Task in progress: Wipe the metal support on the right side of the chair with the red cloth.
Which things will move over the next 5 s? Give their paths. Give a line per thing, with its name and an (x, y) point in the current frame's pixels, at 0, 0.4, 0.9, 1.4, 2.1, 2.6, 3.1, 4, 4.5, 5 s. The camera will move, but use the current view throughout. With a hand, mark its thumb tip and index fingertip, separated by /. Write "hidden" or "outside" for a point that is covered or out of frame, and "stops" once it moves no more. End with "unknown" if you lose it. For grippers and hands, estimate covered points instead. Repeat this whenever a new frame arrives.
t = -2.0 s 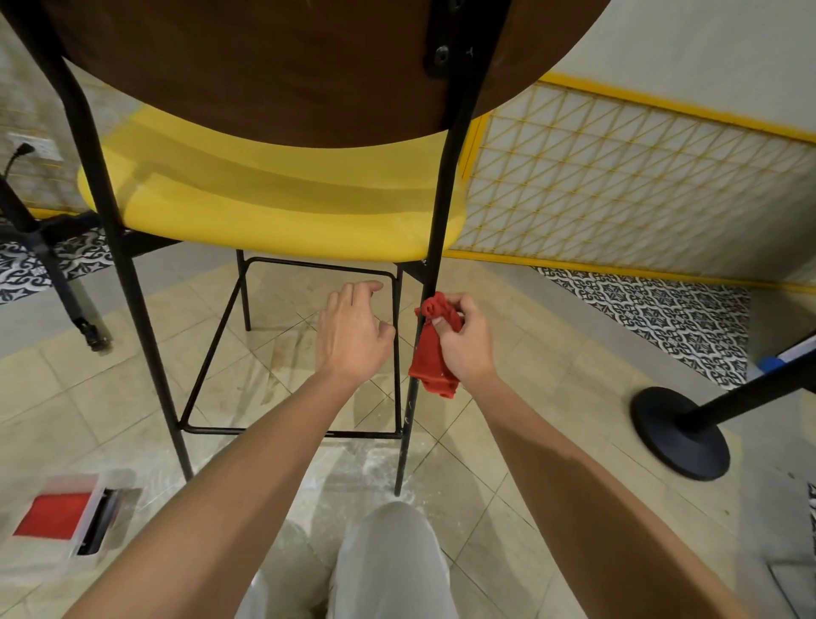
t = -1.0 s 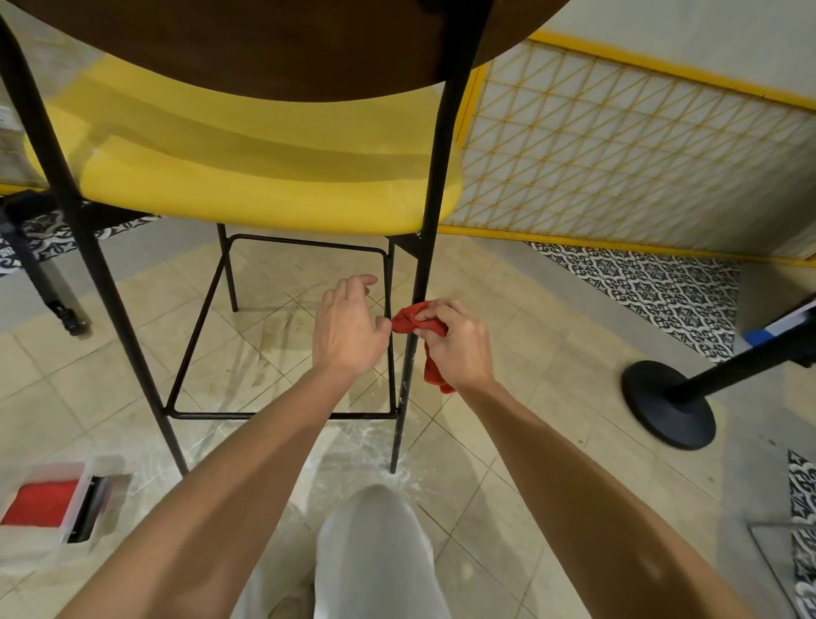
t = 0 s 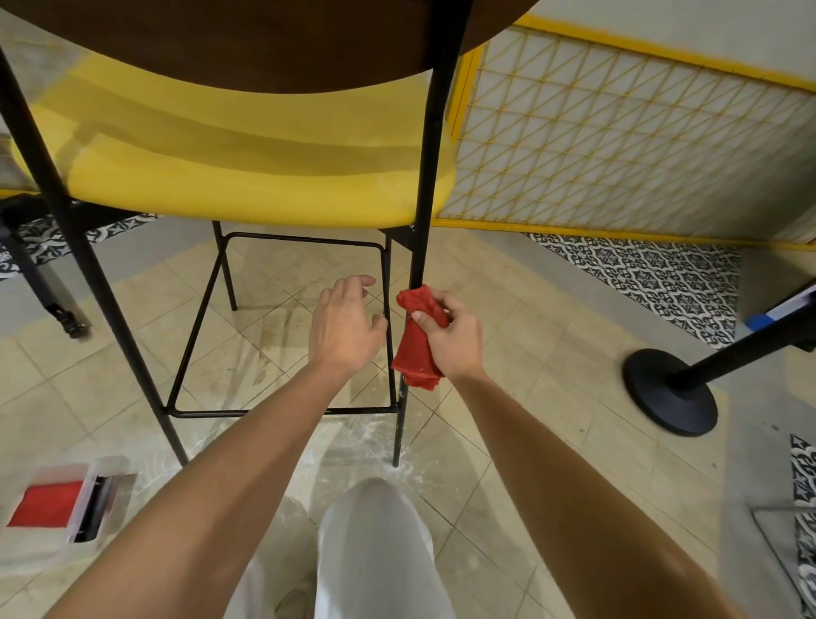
red cloth: (418, 338) (423, 343) (410, 355) (421, 362) (409, 377) (417, 375) (419, 395) (402, 353) (396, 368) (400, 396)
left hand: (375, 309)/(367, 276) (376, 313)/(370, 279) (366, 323)/(360, 290) (369, 330)/(365, 297) (368, 349)/(364, 320) (375, 354)/(372, 330) (412, 382)/(397, 354) (392, 313)/(393, 308) (390, 332)/(398, 330) (394, 367)/(397, 361)
right hand: (415, 308)/(422, 289) (419, 314)/(426, 293) (402, 324)/(417, 308) (419, 331)/(422, 312) (404, 346)/(412, 337) (410, 349)/(409, 337) (417, 370)/(429, 345) (433, 327)/(429, 334) (419, 324)/(411, 337) (426, 361)/(420, 370)

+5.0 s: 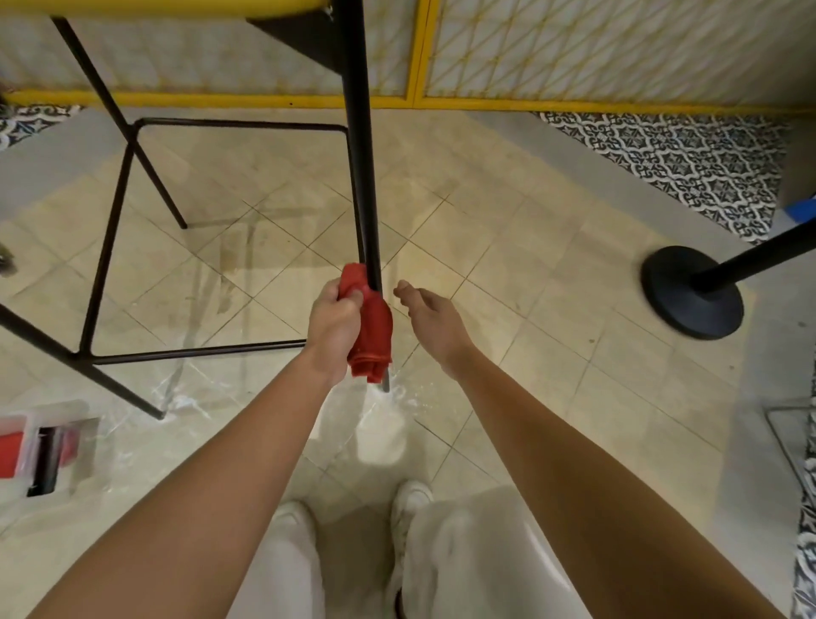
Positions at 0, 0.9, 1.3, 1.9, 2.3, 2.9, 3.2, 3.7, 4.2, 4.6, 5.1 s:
red cloth: (370, 325) (382, 334) (387, 352) (423, 325) (381, 325) (386, 317) (389, 334) (391, 348) (389, 359) (381, 357) (363, 355)
left hand: (358, 289)/(363, 280) (368, 306)/(370, 299) (384, 328)/(376, 322) (342, 308)/(369, 317) (342, 284)/(366, 296) (347, 289)/(373, 295) (354, 290)/(371, 295) (360, 299)/(375, 303) (351, 314)/(361, 306) stops
right hand: (400, 278)/(396, 290) (411, 298)/(392, 304) (394, 314)/(387, 320) (423, 302)/(437, 295) (372, 305)/(388, 292) (377, 301)/(383, 283) (378, 312)/(385, 298) (384, 326)/(384, 307) (384, 337)/(384, 317) (382, 337)/(386, 317) (374, 334)/(379, 322)

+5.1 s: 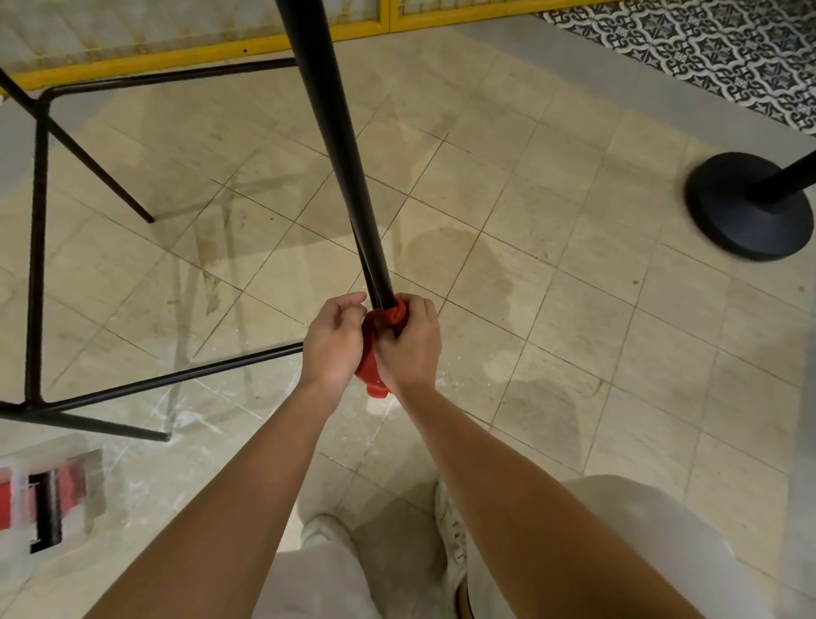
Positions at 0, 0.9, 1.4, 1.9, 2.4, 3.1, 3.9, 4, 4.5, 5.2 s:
red cloth: (375, 347) (408, 348) (396, 304) (443, 336) (408, 361) (406, 363) (386, 378) (379, 365) (396, 366) (407, 380)
left hand: (351, 305)/(365, 291) (366, 303)/(376, 295) (371, 263)/(388, 273) (381, 327)/(383, 320) (371, 348)/(387, 343) (375, 339)/(395, 331) (374, 340)/(362, 336) (361, 337)/(353, 332) (384, 335)/(391, 327) (400, 360)/(402, 361)
right hand: (385, 320)/(388, 303) (390, 316)/(387, 300) (380, 261)/(377, 241) (436, 306)/(437, 289) (396, 343)/(400, 325) (393, 342)/(395, 320) (416, 354)/(420, 328) (422, 343)/(424, 321) (423, 335)/(415, 325) (407, 354)/(408, 351)

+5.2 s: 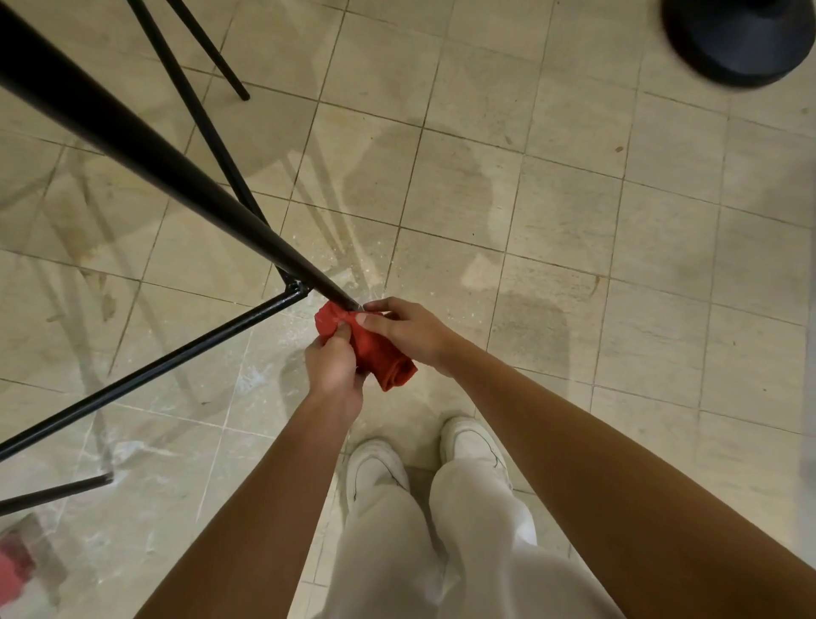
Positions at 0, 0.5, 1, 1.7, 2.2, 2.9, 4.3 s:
red cloth: (367, 346) (406, 334) (369, 329) (358, 322) (363, 319) (376, 330) (385, 363)
left hand: (351, 324)/(356, 322) (339, 325)/(347, 324) (310, 304)/(317, 301) (307, 302)/(318, 295) (309, 298)/(327, 290) (311, 295)/(315, 303) (373, 334)/(364, 326)
right hand: (356, 315)/(360, 308) (397, 325)/(399, 306) (370, 293)/(367, 283) (353, 290)/(356, 282) (352, 285)/(350, 277) (376, 301)/(362, 292) (379, 356)/(371, 331)

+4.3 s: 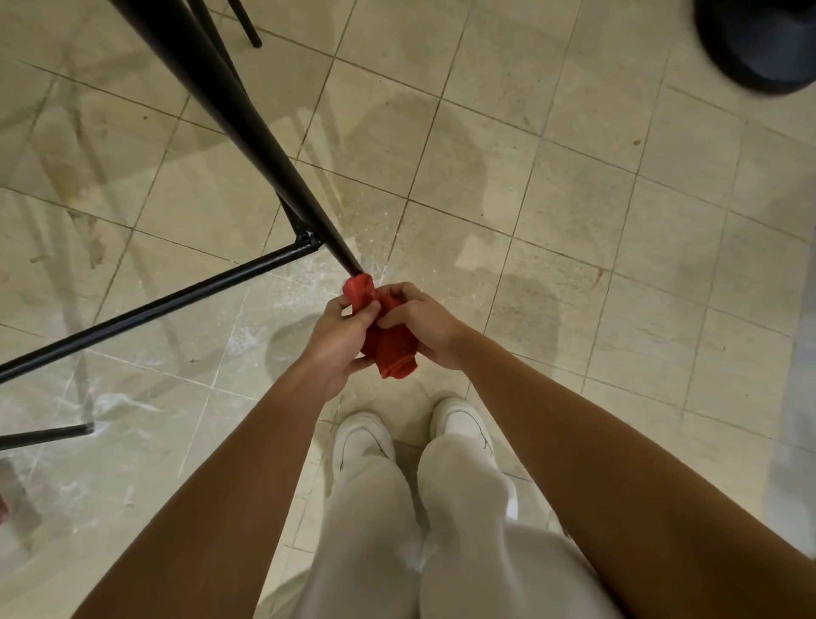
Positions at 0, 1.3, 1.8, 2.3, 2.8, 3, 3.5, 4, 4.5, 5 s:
red cloth: (385, 332) (372, 312) (371, 311) (326, 343) (324, 282) (312, 287) (312, 280) (296, 274) (307, 291) (314, 271)
left hand: (376, 301)/(367, 293) (354, 297)/(357, 284) (355, 290)/(355, 274) (314, 308)/(309, 287) (286, 218)/(299, 239) (286, 235)/(287, 263) (293, 239)/(289, 260) (273, 232)/(279, 250) (278, 247)/(293, 254) (324, 244)/(296, 226)
right hand: (380, 324)/(373, 299) (371, 261)/(371, 266) (363, 269)/(364, 276) (319, 275)/(334, 261) (360, 244)/(371, 234) (364, 229)/(373, 221) (358, 223)/(368, 217) (356, 230)/(365, 226) (355, 222)/(366, 219) (343, 220)/(350, 225)

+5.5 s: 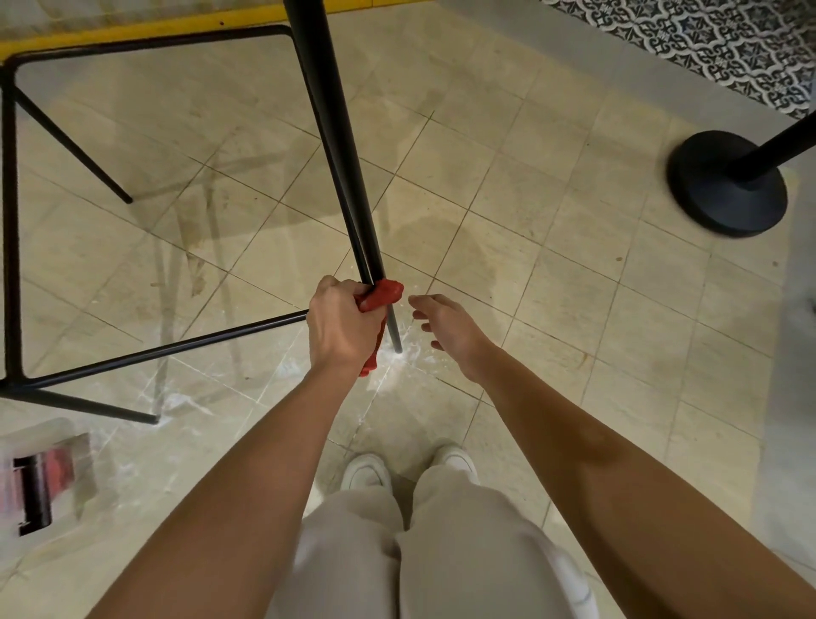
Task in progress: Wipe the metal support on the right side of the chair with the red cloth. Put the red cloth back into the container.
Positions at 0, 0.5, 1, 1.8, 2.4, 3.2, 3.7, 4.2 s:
red cloth: (377, 310) (370, 314) (359, 341) outside outside outside outside outside
left hand: (381, 289)/(370, 287) (366, 280)/(357, 299) (371, 315)/(357, 317) outside outside outside outside outside
right hand: (411, 298)/(410, 300) (408, 285)/(407, 290) (372, 308)/(375, 309) outside outside outside outside outside

